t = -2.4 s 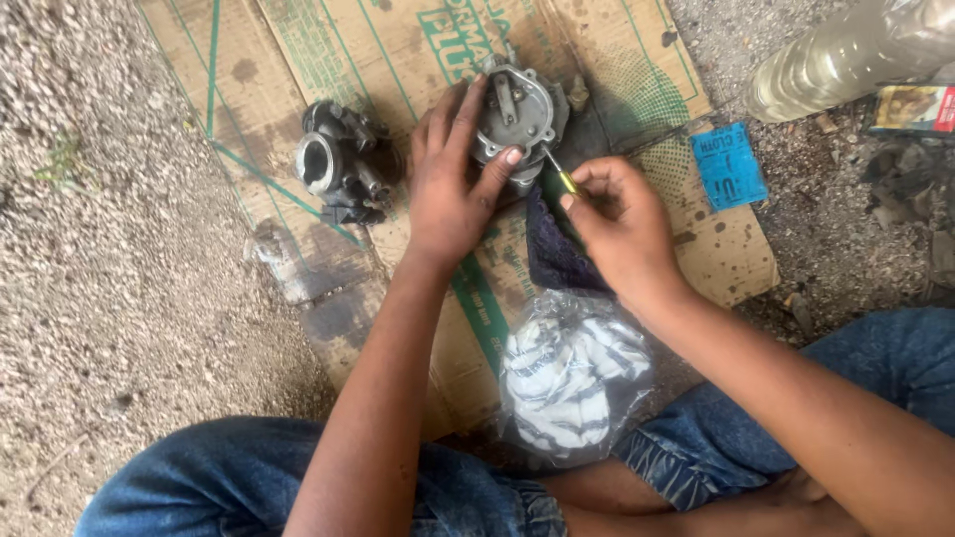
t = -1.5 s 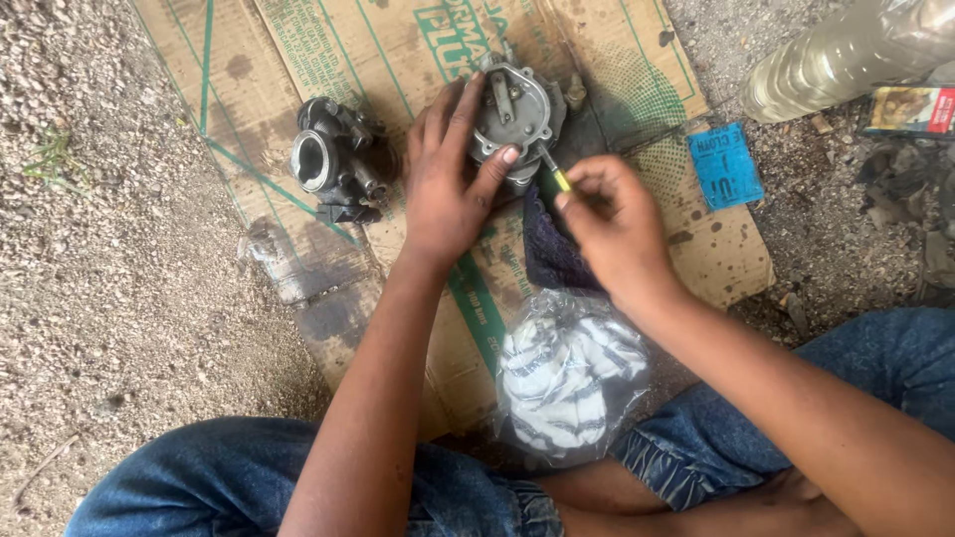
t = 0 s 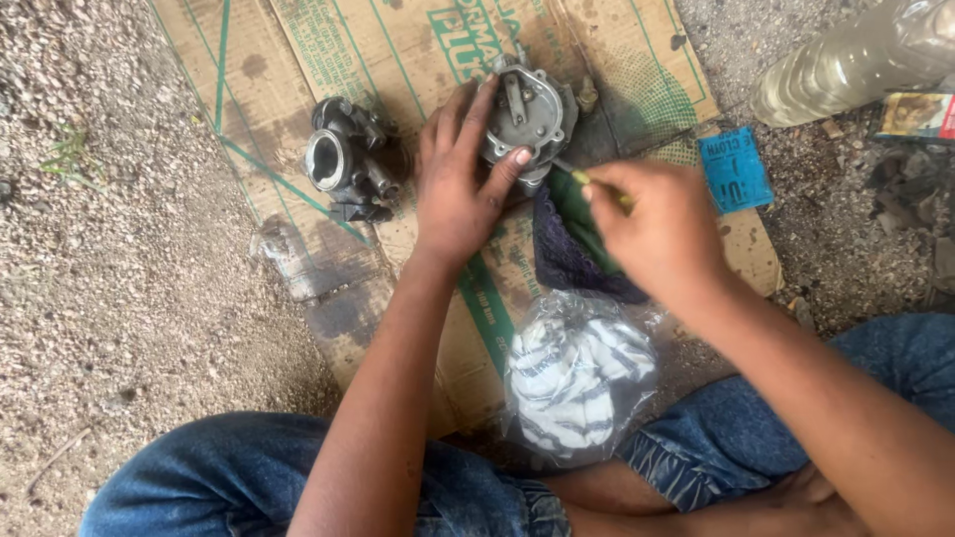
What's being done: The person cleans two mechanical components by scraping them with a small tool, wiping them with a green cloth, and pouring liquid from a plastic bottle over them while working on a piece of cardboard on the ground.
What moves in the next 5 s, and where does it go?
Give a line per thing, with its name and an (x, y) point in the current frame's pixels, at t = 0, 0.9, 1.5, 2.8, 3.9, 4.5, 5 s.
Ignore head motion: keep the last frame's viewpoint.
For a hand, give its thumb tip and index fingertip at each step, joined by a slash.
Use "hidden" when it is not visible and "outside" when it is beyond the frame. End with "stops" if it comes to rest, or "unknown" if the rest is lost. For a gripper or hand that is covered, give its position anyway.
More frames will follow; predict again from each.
round silver metal housing: (528, 119) (528, 123) (553, 122) hidden hidden hidden hidden
small yellow screwdriver: (586, 180) (590, 177) (577, 179) hidden (744, 230) (750, 262) (722, 158)
green and dark purple cloth: (575, 242) (575, 242) (575, 242) (731, 78) (682, 229) (585, 250) (585, 250)
left hand: (533, 156)/(490, 80) (537, 168)/(494, 95) (536, 168)/(497, 94) (618, 92)/(619, 84) (670, 186)/(647, 199) (627, 212)/(568, 131) (598, 38)/(548, 16)
right hand: (593, 185)/(589, 173) (594, 194)/(597, 190) (588, 198)/(597, 202) unknown

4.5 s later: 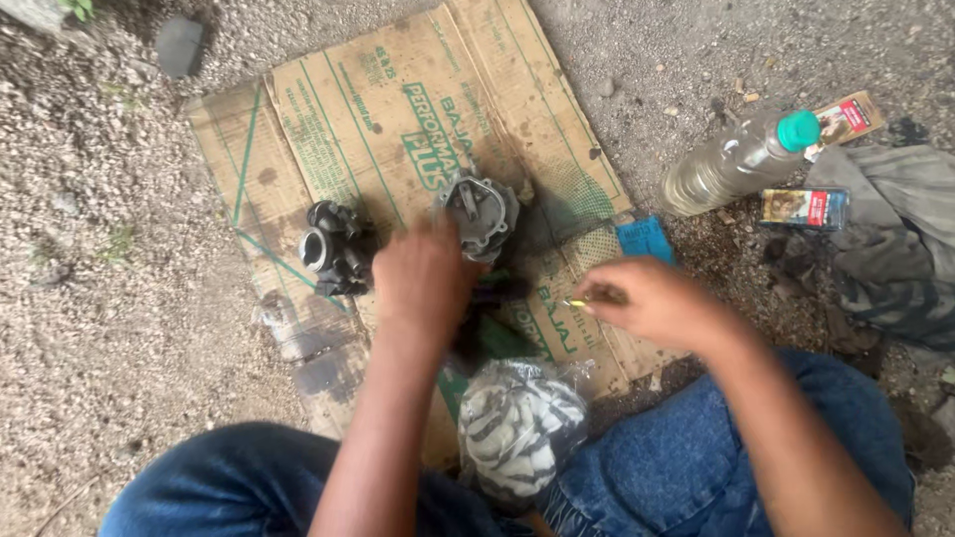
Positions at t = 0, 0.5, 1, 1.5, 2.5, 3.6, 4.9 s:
round silver metal housing: (479, 215) (422, 87) (397, 13) (432, 134) (438, 153) (437, 156) (446, 172)
small yellow screwdriver: (583, 303) (558, 234) (547, 244) (533, 239) (512, 243) (518, 244) (524, 237)
left hand: (489, 270)/(445, 220) (451, 165)/(437, 155) (437, 175)/(444, 155) (484, 214)/(460, 186) (487, 217)/(462, 198) (489, 217)/(453, 197) (488, 207)/(460, 196)
right hand: (587, 309)/(578, 292) (564, 242)/(550, 225) (554, 250)/(540, 235) (541, 249)/(523, 229) (514, 250)/(511, 237) (523, 249)/(520, 233) (526, 244)/(524, 230)

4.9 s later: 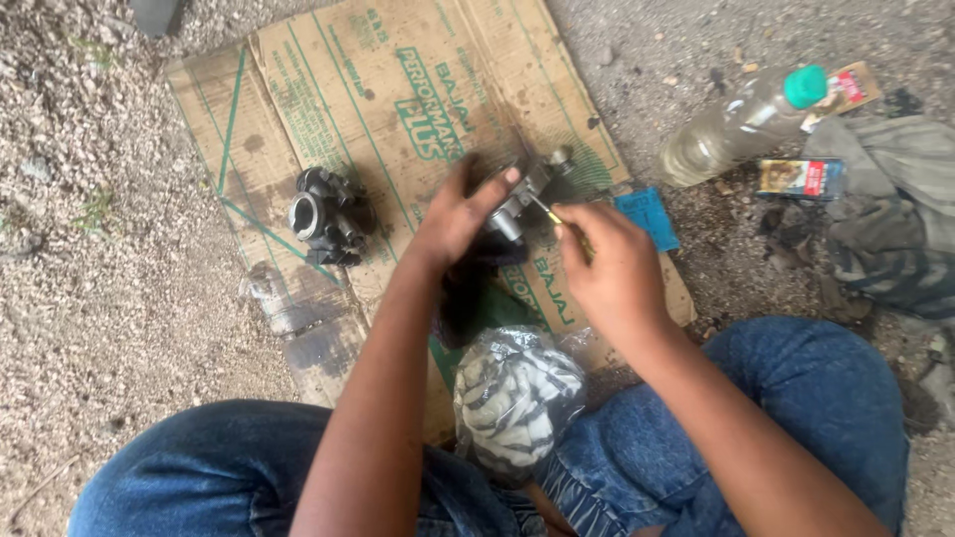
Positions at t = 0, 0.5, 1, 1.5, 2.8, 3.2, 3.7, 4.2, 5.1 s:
small yellow screwdriver: (558, 221) (546, 227) (556, 226) (564, 222) (560, 218) (564, 216) (559, 220) (574, 214) (578, 224)
left hand: (512, 177)/(471, 154) (508, 181)/(485, 163) (514, 188)/(488, 164) (509, 178)/(484, 164) (502, 168)/(499, 166) (506, 169)/(492, 160) (514, 174)/(488, 162) (520, 181)/(493, 164) (539, 202)/(494, 162)
right hand: (560, 229)/(559, 212) (555, 237)/(550, 219) (564, 242)/(558, 224) (569, 234)/(565, 222) (562, 236)/(557, 223) (567, 223)/(558, 210) (562, 224)/(560, 211) (575, 216)/(574, 201) (584, 226)/(580, 213)

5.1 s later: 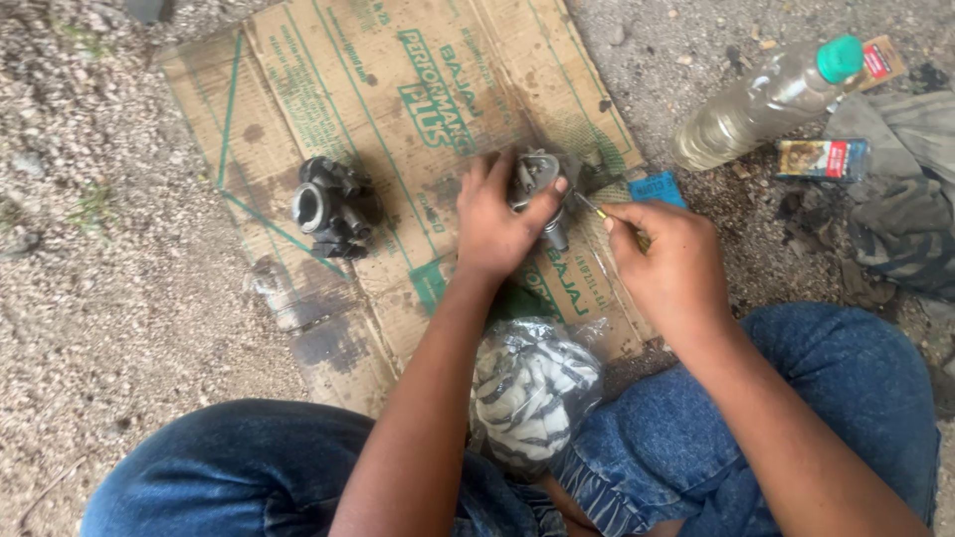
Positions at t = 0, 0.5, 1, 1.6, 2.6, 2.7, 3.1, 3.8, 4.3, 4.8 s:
round silver metal housing: (539, 191) (557, 192) (559, 193) (560, 197) (558, 165) (540, 167) (540, 163) (526, 207) (543, 191) (542, 191)
small yellow screwdriver: (604, 215) (608, 246) (619, 240) (583, 248) (693, 225) (681, 229) (617, 243) (649, 227) (625, 183) (569, 236)
left hand: (560, 191)/(511, 150) (583, 211)/(537, 147) (579, 214)/(537, 147) (578, 216)/(539, 149) (597, 179)/(518, 149) (576, 162)/(495, 153) (572, 144)/(499, 157) (537, 158)/(537, 173) (533, 131)/(535, 162) (542, 126)/(571, 147)
right hand: (611, 217)/(606, 203) (614, 239)/(598, 225) (598, 243)/(620, 230) (582, 259)/(586, 247) (707, 194)/(723, 178) (697, 201)/(712, 184) (613, 235)/(614, 199) (646, 210)/(640, 186) (613, 195)/(617, 171) (571, 254)/(561, 225)

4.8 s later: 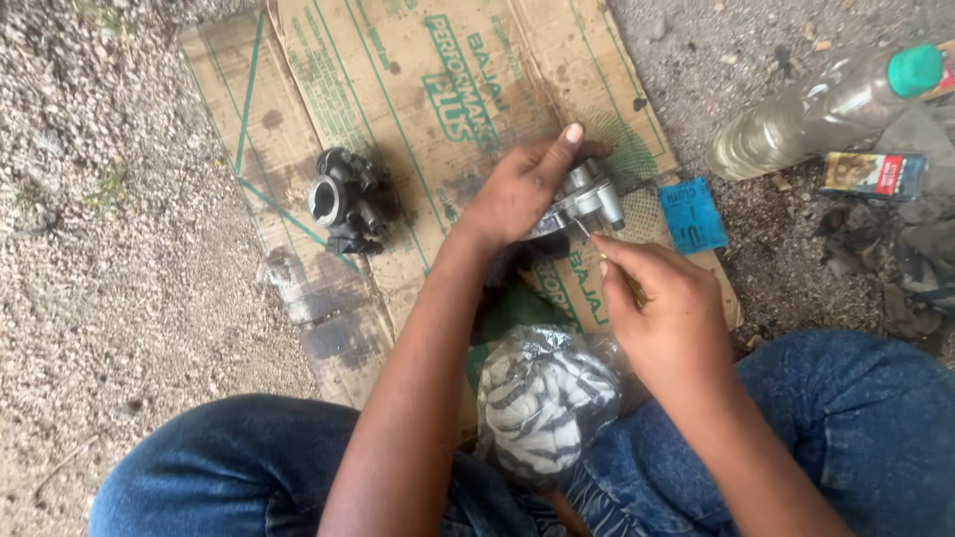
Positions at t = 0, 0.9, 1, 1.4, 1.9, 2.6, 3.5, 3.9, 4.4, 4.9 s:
right hand: (601, 268)/(593, 237) (596, 255)/(589, 231) (595, 257)/(589, 231) (598, 265)/(589, 235) (600, 265)/(592, 234) (596, 268)/(587, 238) (573, 261)/(569, 248) (592, 262)/(589, 243) stops

